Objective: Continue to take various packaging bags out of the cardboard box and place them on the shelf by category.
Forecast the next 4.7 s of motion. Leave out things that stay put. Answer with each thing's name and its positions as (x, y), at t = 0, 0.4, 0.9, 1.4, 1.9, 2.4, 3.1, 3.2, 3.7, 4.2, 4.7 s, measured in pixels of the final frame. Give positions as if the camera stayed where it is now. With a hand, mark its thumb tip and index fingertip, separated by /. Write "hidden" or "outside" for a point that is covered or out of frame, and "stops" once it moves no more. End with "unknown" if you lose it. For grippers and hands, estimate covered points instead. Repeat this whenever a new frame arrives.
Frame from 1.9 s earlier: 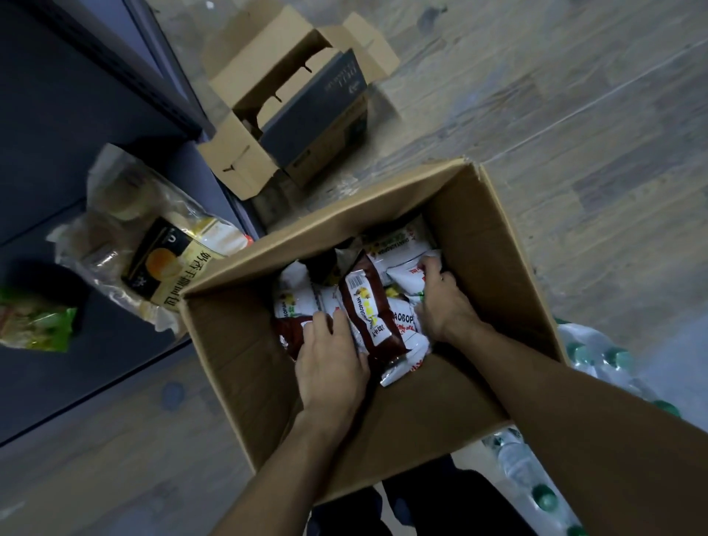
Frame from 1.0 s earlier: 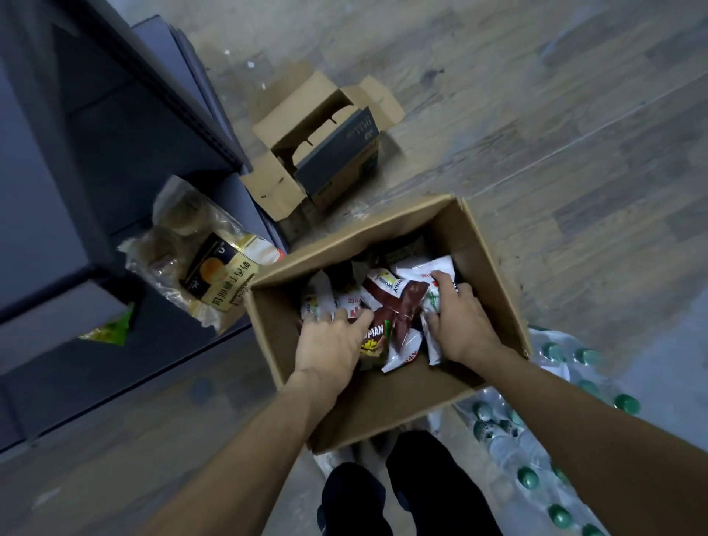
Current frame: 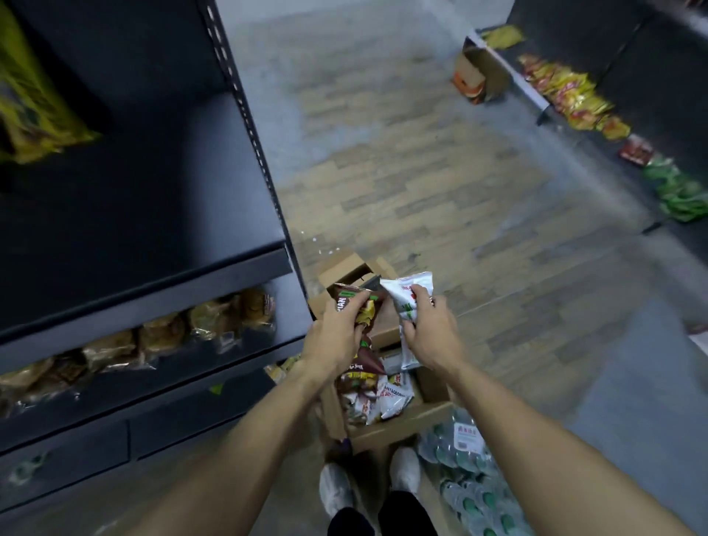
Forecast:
brown yam chip bag: (358, 328) (352, 211) outside hidden hidden hidden hidden hidden hidden hidden hidden
white yam chip bag: (410, 313) (457, 185) outside hidden hidden hidden hidden hidden hidden hidden hidden
left hand: (360, 322)/(368, 287) (344, 222)/(365, 150) unknown
right hand: (404, 320)/(410, 290) (462, 208)/(468, 143) unknown

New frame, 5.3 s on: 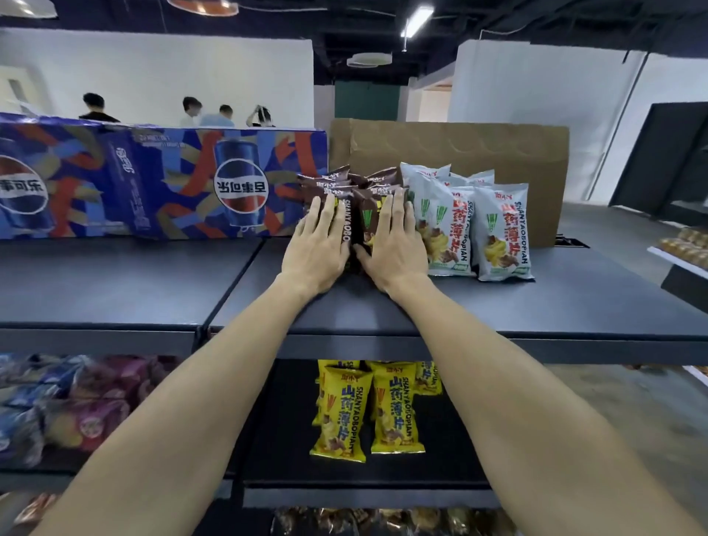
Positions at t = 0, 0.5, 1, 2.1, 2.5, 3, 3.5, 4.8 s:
left hand: (345, 239)/(337, 203) (349, 246)/(335, 202) (360, 251)/(350, 228) outside outside outside outside outside
right hand: (357, 243)/(391, 195) (358, 241)/(378, 192) (393, 264)/(407, 223) outside outside outside outside outside

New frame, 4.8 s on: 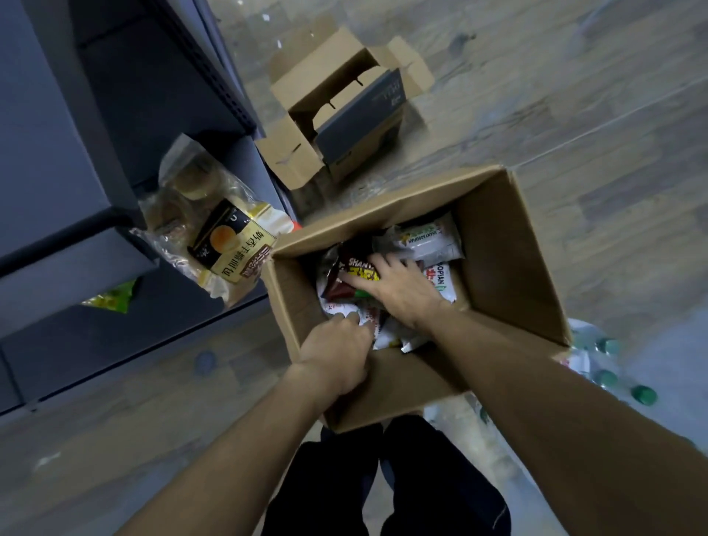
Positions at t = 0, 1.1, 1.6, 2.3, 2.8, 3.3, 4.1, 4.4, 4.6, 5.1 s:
brown yam chip bag: (352, 274) (447, 260) (448, 267) (439, 247) (442, 247) hidden hidden hidden hidden hidden
white yam chip bag: (356, 316) (407, 309) (409, 311) (382, 278) (383, 289) hidden hidden hidden hidden hidden
left hand: (366, 347)/(368, 326) (416, 293)/(396, 283) (390, 284)/(390, 295) (393, 286)/(383, 256) (390, 290)/(381, 256) unknown
right hand: (380, 286)/(341, 266) (445, 284)/(448, 242) (444, 291)/(450, 248) (421, 268)/(439, 225) (440, 270)/(447, 230) unknown

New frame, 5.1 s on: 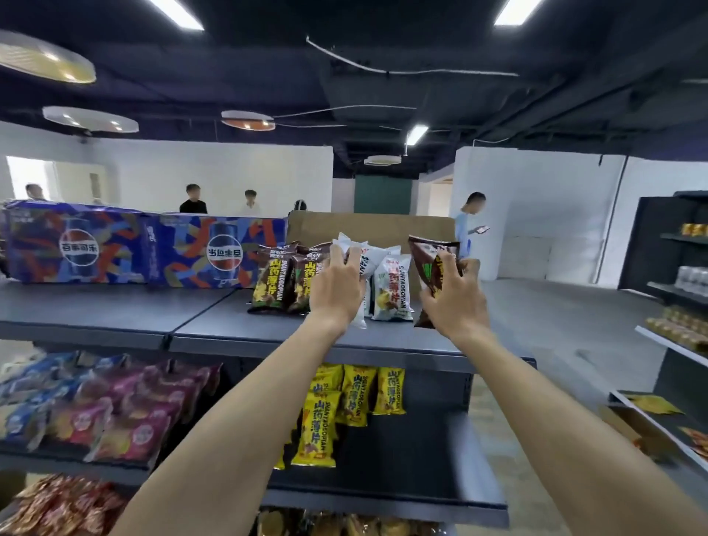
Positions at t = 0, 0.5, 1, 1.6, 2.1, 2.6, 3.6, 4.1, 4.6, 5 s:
brown yam chip bag: (434, 276) (425, 281) (420, 293) (303, 281) (266, 278) (271, 282) (248, 286) hidden hidden hidden
white yam chip bag: (356, 276) (364, 282) (362, 289) (369, 292) (369, 292) (369, 292) (369, 292) (369, 292) (369, 292) hidden
left hand: (362, 276)/(353, 250) (360, 284)/(363, 261) (376, 288)/(362, 265) (277, 286)/(268, 260) (245, 300)/(246, 283) (260, 304)/(262, 282) (299, 314)/(305, 299) (506, 428)/(514, 411) outside/(573, 524) outside/(609, 529)
right hand: (425, 286)/(440, 258) (417, 291)/(429, 266) (413, 303)/(426, 281) (302, 287)/(316, 263) (262, 288)/(278, 262) (258, 286)/(280, 263) (310, 323)/(333, 305) (541, 447)/(562, 428) outside outside

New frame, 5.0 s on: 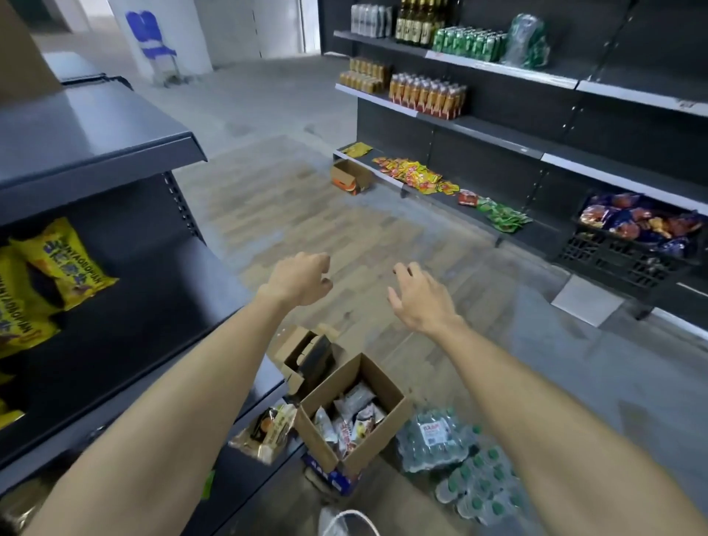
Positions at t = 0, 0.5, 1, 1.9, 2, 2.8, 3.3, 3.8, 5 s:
white yam chip bag: hidden (345, 425) (345, 425) (342, 423) (341, 427) (344, 430) (351, 433) (343, 352) outside
white yam chip bag: (364, 422) (364, 422) (364, 422) (364, 421) (363, 423) (369, 415) (369, 414) (369, 341) (105, 101)
left hand: (325, 275)/(323, 268) (347, 291)/(347, 288) (345, 359)/(343, 358) (352, 431)/(348, 428) (351, 434)/(345, 429) (358, 441)/(335, 419) (353, 425)/(341, 414) (345, 347)/(340, 333) outside
right hand: (390, 286)/(397, 275) (395, 297)/(402, 290) (381, 359)/(383, 353) (357, 433)/(366, 412) (355, 433)/(365, 412) (361, 412)/(370, 396) (363, 413)/(368, 401) (363, 342)/(365, 322) (37, 90)/(41, 34)

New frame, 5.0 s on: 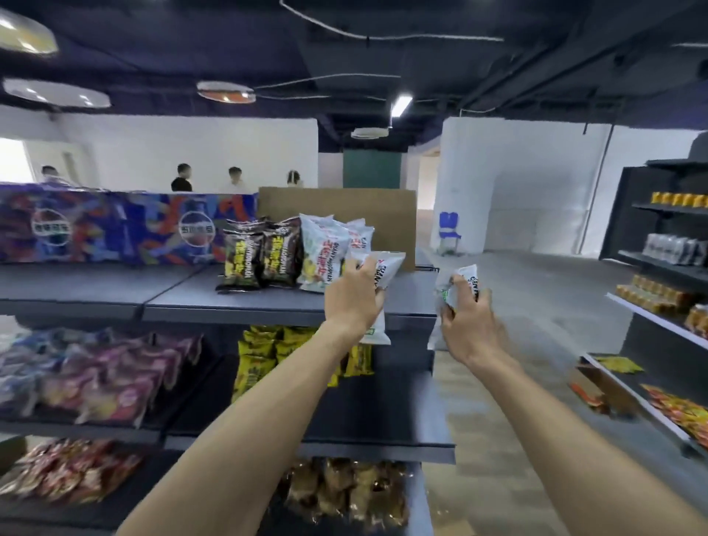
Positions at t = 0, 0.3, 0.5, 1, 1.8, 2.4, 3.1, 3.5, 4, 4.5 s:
white yam chip bag: (374, 293) (295, 258) (298, 267) (324, 262) (320, 266) (318, 266) (318, 266) hidden hidden hidden
white yam chip bag: (455, 302) (377, 265) (367, 277) (364, 260) (359, 258) (361, 262) (361, 262) (361, 262) hidden hidden
left hand: (382, 286)/(373, 261) (300, 252)/(291, 230) (303, 263)/(294, 245) (329, 259)/(319, 239) (332, 267)/(323, 244) (355, 318)/(354, 297) (561, 410)/(550, 400) (571, 494)/(556, 481) (529, 520)/(521, 507) outside
right hand: (442, 298)/(451, 280) (366, 265)/(373, 249) (352, 273)/(358, 259) (353, 256)/(361, 240) (337, 268)/(356, 241) (394, 329)/(408, 317) (660, 463)/(680, 440) outside outside outside

